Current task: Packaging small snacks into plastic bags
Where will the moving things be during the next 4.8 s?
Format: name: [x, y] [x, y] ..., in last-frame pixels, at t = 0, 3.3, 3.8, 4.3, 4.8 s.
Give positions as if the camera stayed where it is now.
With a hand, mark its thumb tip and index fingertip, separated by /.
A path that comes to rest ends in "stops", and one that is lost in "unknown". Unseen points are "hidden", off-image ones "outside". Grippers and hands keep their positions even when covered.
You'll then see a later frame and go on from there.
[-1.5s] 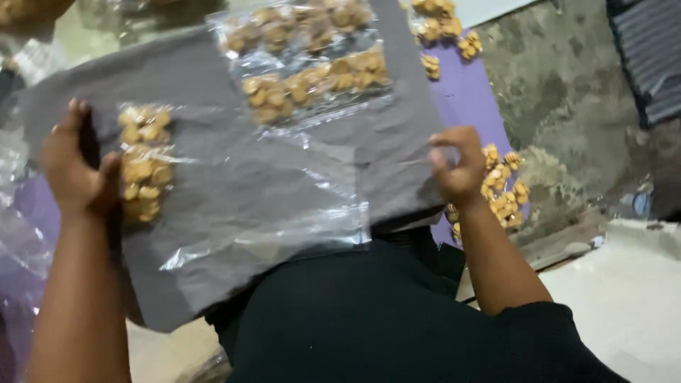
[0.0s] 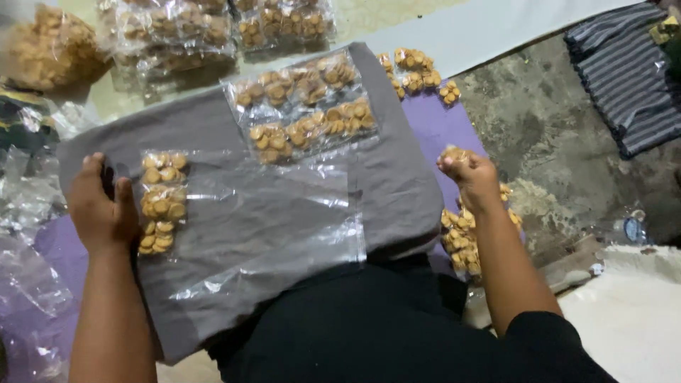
clear plastic bag: [253, 218] [229, 232] [239, 229] [227, 231] [227, 231]
small packet of round crackers: [455, 159] [146, 275] [151, 287] stops
left hand: [124, 179]/[100, 156] [159, 191]/[124, 156] [136, 199]/[114, 152] unknown
right hand: [445, 162]/[449, 160] [194, 298]/[161, 279] [337, 240]/[329, 223] [485, 187]/[489, 178] [483, 184]/[484, 179]

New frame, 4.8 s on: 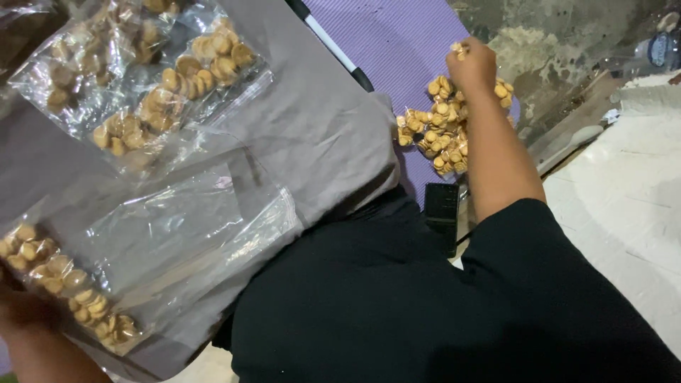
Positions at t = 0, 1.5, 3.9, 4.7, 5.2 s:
clear plastic bag: [160, 245] [171, 232] [166, 234] stops
small packet of round crackers: [460, 51] [221, 189] [58, 215] stops
small packet of round crackers: hidden hidden [440, 82] [439, 47] [336, 99]
right hand: [454, 56]/[455, 48] [243, 211]/[236, 187] [434, 89]/[447, 77] [432, 53]/[432, 47] [339, 110]/[331, 79]

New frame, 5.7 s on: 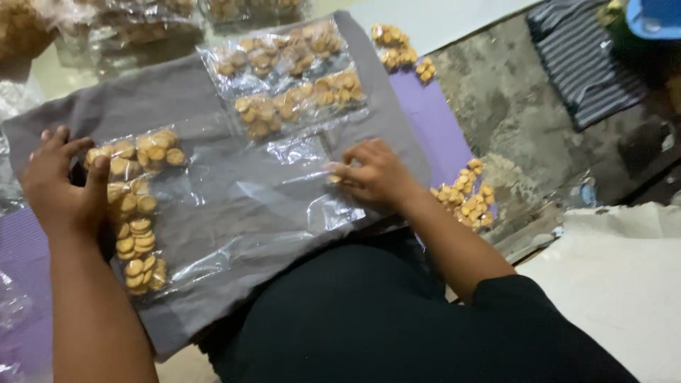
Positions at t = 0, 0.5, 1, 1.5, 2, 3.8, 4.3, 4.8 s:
clear plastic bag: [229, 207] [228, 199] [226, 200] [224, 190] [216, 190] [229, 201] stops
small packet of round crackers: [338, 176] [297, 175] [252, 188] [223, 194] [215, 193] [167, 182] stops
small packet of round crackers: hidden hidden hidden hidden hidden [481, 158] [484, 138] [454, 112]
right hand: [338, 184]/[327, 167] [308, 181]/[292, 167] [257, 196]/[251, 186] [243, 214]/[219, 211] [253, 210]/[209, 200] [474, 160]/[492, 145] [481, 140]/[482, 131] [463, 113]/[444, 99]

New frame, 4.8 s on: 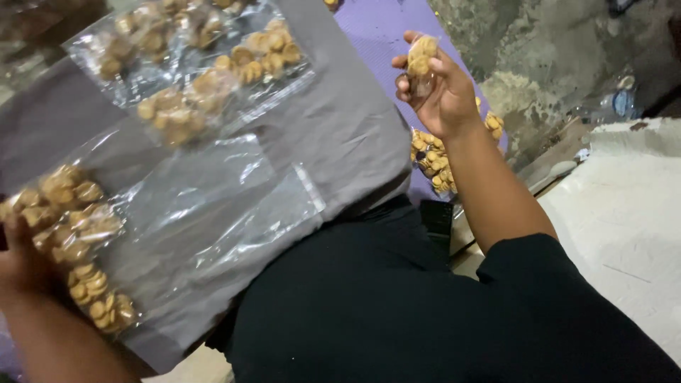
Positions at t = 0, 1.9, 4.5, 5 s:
clear plastic bag: [176, 223] [154, 217] [171, 216] [171, 216]
small packet of round crackers: [421, 59] [120, 264] [110, 257] [110, 257]
left hand: [16, 218]/[10, 203] [5, 224]/outside unknown
right hand: [431, 61]/[407, 40] [181, 278]/[165, 250] [454, 119]/[456, 105] [467, 92]/[467, 80]

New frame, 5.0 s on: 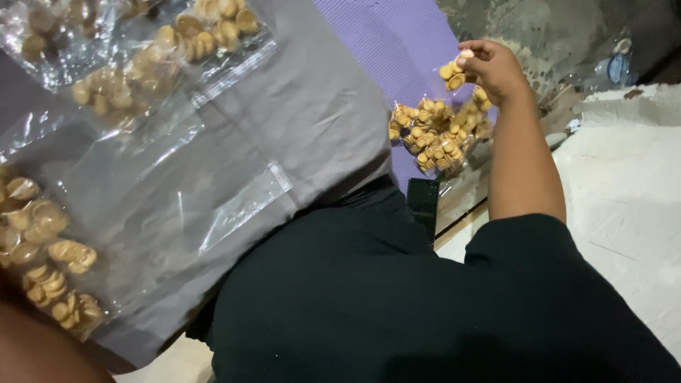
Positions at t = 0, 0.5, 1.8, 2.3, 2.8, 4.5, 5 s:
clear plastic bag: [144, 213] [144, 213] [144, 213] [144, 213] [144, 213] [117, 216] [110, 223]
small packet of round crackers: [455, 72] [335, 103] [241, 260] [268, 242] [245, 132] [123, 272] hidden
right hand: [458, 61]/[458, 48] [342, 92]/[333, 73] [358, 107]/[366, 87] [279, 248]/[260, 220] [241, 142]/[230, 113] [178, 238]/[134, 254] [232, 147]/[225, 139]

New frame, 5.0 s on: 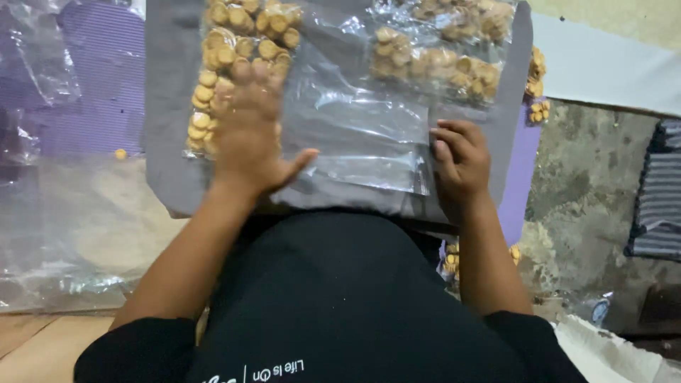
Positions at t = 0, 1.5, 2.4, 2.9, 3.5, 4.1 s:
clear plastic bag: [309, 106] [270, 107] [286, 126] [288, 124] [289, 152] [469, 56]
small packet of round crackers: [279, 21] [325, 64] [344, 165] [340, 160] [342, 175] hidden
small packet of round crackers: [271, 56] [289, 68] [308, 156] [308, 154] [305, 168] hidden
small packet of round crackers: hidden [248, 59] [272, 134] [273, 133] [270, 153] hidden
small packet of round crackers: hidden [201, 61] [230, 128] [231, 127] [232, 156] hidden
left hand: [318, 151]/[272, 79] [202, 111]/[222, 100] [209, 104]/[215, 130] [219, 139]/[189, 128] [263, 117]/[253, 98] [391, 41]/[396, 55]
right hand: [438, 142]/[433, 134] [359, 133]/[331, 113] [363, 138]/[359, 158] [363, 162]/[389, 173] [329, 135]/[340, 115] [527, 82]/[540, 62]

